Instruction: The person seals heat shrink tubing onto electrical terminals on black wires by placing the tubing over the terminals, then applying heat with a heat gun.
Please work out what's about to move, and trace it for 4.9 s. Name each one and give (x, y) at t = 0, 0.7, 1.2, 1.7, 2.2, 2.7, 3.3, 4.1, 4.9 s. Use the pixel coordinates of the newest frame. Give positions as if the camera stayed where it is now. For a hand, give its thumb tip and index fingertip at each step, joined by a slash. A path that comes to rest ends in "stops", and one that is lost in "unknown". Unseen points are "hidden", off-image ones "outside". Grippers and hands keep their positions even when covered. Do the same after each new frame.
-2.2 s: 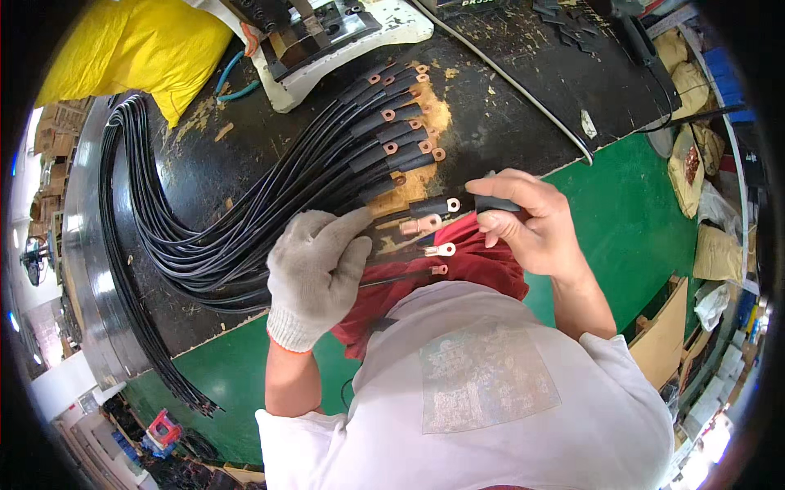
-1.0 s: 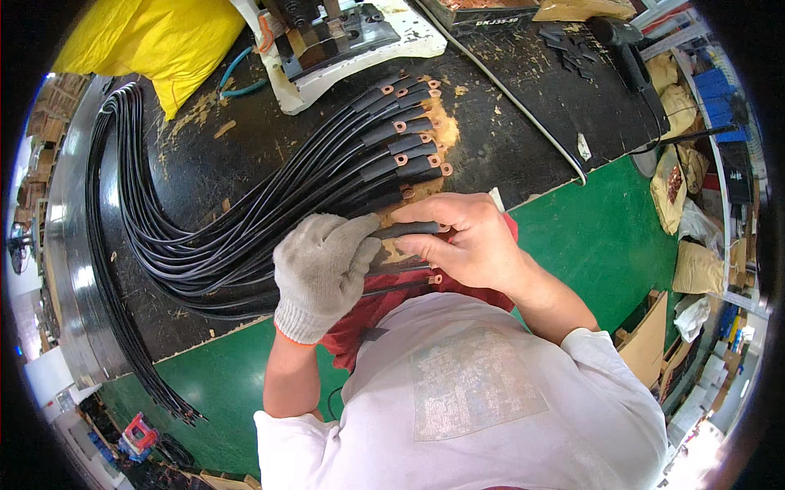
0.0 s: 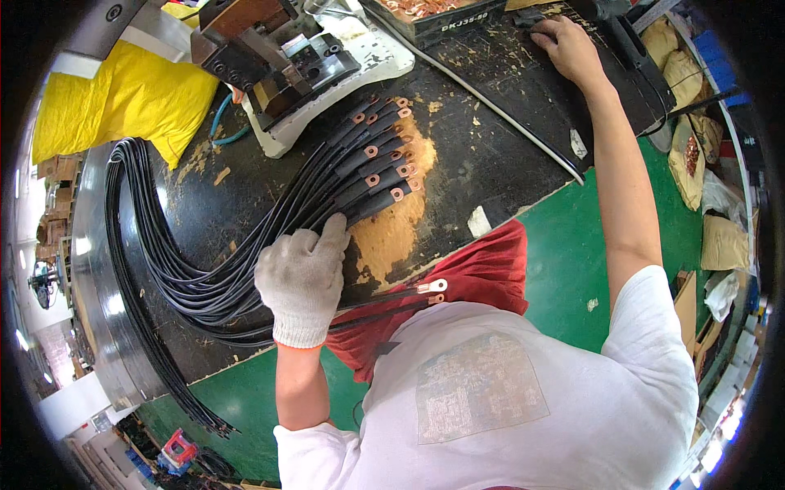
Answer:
black heat shrink sleeve: hidden (469, 224) (410, 249) (410, 242) (391, 224) (391, 224) hidden hidden hidden
black heat shrink sleeve: hidden hidden hidden hidden hidden hidden (491, 206) (430, 225) (402, 245)
black wire with copper terminal: (380, 298) (378, 254) (378, 256) (380, 252) (364, 236) (364, 236) hidden hidden hidden
black wire with copper terminal: (385, 312) (385, 312) (385, 312) (385, 312) (385, 312) (390, 315) (389, 238) (392, 242) (374, 259)
left hand: (338, 243)/(337, 221) (361, 266)/(357, 251) (365, 263)/(360, 250) (367, 263)/(363, 248) (363, 277)/(354, 265) (376, 326)/(374, 305) (374, 252)/(366, 229) (381, 253)/(370, 231) (360, 275)/(354, 252)
right hand: (538, 35)/(538, 25) (461, 231)/(449, 204) (405, 260)/(392, 234) (404, 263)/(399, 229) (566, 52)/(569, 44) (573, 44)/(572, 37) (480, 215)/(467, 194) (420, 247)/(412, 215) (440, 193)/(443, 170)

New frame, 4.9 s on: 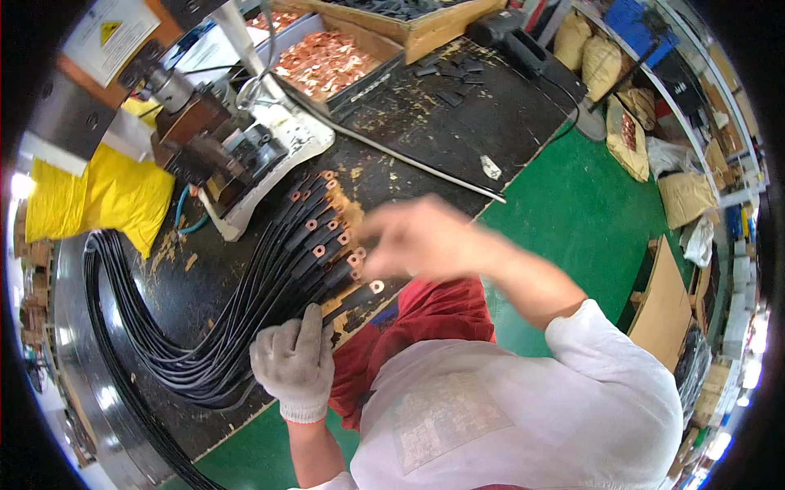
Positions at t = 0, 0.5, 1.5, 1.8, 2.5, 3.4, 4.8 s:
black heat gun: (515, 43) (519, 34) (528, 213) (509, 216) (504, 212) (500, 218) (483, 202)
black heat shrink sleeve: (357, 296) (364, 279) (356, 283) stops
black wire with copper terminal: (334, 312) (331, 297) (324, 304) (323, 306) (332, 296) stops
left hand: (326, 329)/(315, 309) (320, 317)/(307, 305) (316, 311)/(301, 303) (317, 313)/(303, 305) (345, 327)/(332, 314) stops
right hand: (379, 244)/(378, 223) (524, 54)/(533, 40) (603, 312)/(570, 237) (583, 314)/(553, 231) (573, 316)/(549, 227) (569, 324)/(543, 239) (554, 317)/(528, 228)

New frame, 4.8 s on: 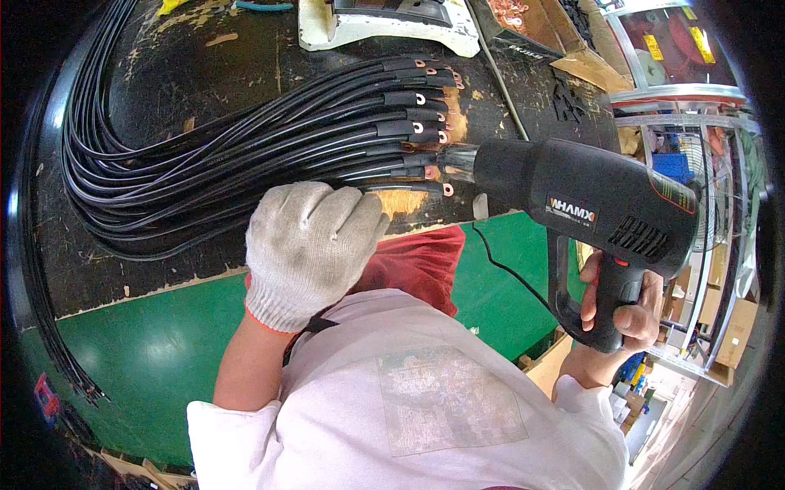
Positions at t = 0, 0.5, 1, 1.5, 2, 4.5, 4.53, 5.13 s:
black heat gun: (591, 202) (588, 197) (583, 195) (581, 198) (570, 214) (576, 227) (578, 228) (584, 255)
black heat shrink sleeve: (427, 187) (425, 187) (425, 188) (427, 186) hidden hidden hidden (428, 217)
black wire with copper terminal: (386, 186) (386, 186) (386, 187) (388, 187) (381, 188) (378, 217) (378, 217) (385, 212)
bundle of black wires: (196, 186) (196, 186) (196, 186) (196, 186) (187, 185) (164, 187) stops
left hand: (365, 229)/(368, 212) (363, 228)/(367, 209) (364, 229)/(369, 207) (365, 227)/(371, 208) (364, 225)/(367, 207) (332, 198)/(333, 183) stops
right hand: (623, 309)/(600, 241) (623, 302)/(601, 238) (620, 307)/(593, 238) (613, 313)/(587, 239) (610, 330)/(582, 261) (613, 343)/(581, 276) (613, 343)/(582, 276) (616, 355)/(592, 292)

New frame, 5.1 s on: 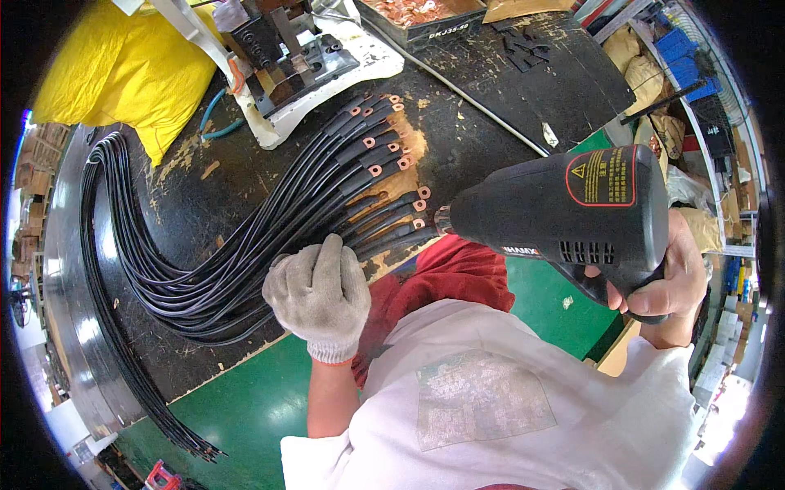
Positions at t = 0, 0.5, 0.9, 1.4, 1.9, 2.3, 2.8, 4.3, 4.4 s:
black heat gun: (574, 213) (559, 184) (530, 181) (531, 177) (507, 185) (513, 176) (525, 159) (520, 193) (520, 194)
black heat shrink sleeve: (420, 236) (421, 237) (428, 252) (429, 254) (426, 255) (426, 255) (430, 260) stops
black wire with copper terminal: (383, 247) (385, 249) (392, 262) (392, 266) (388, 265) (386, 265) (391, 270) stops
left hand: (340, 249)/(334, 239) (351, 247)/(343, 232) (342, 248)/(330, 233) (343, 260)/(334, 249) (339, 263)/(332, 252) (338, 263)/(331, 250) (330, 248)/(309, 228) (283, 293)/(262, 281) (278, 294)/(257, 284)
right hand: (644, 316)/(600, 249) (630, 288)/(586, 221) (615, 293)/(561, 219) (622, 284)/(568, 216) (600, 300)/(546, 228) (601, 286)/(554, 219) (609, 275)/(562, 204) (616, 307)/(559, 234) (616, 307)/(560, 234)

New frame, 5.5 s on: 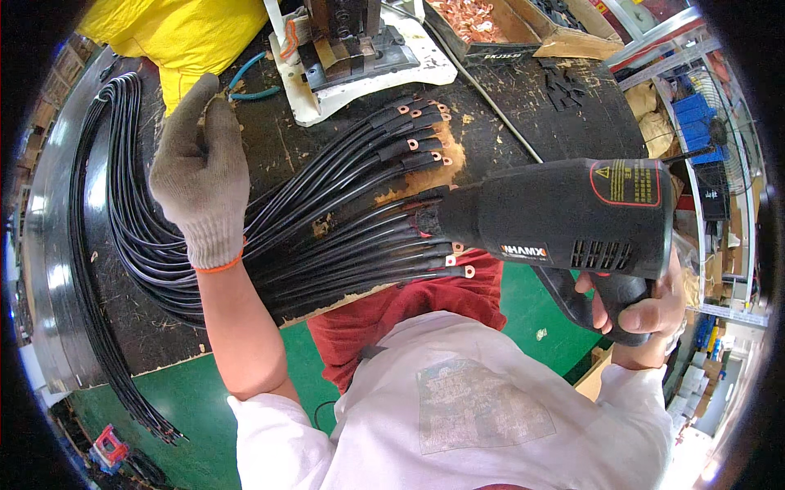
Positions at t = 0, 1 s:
black heat gun: (567, 220) (595, 201)
left hand: (221, 104)/(210, 83) (267, 118)/(264, 92)
right hand: (631, 325)/(594, 254) (641, 312)/(615, 246)

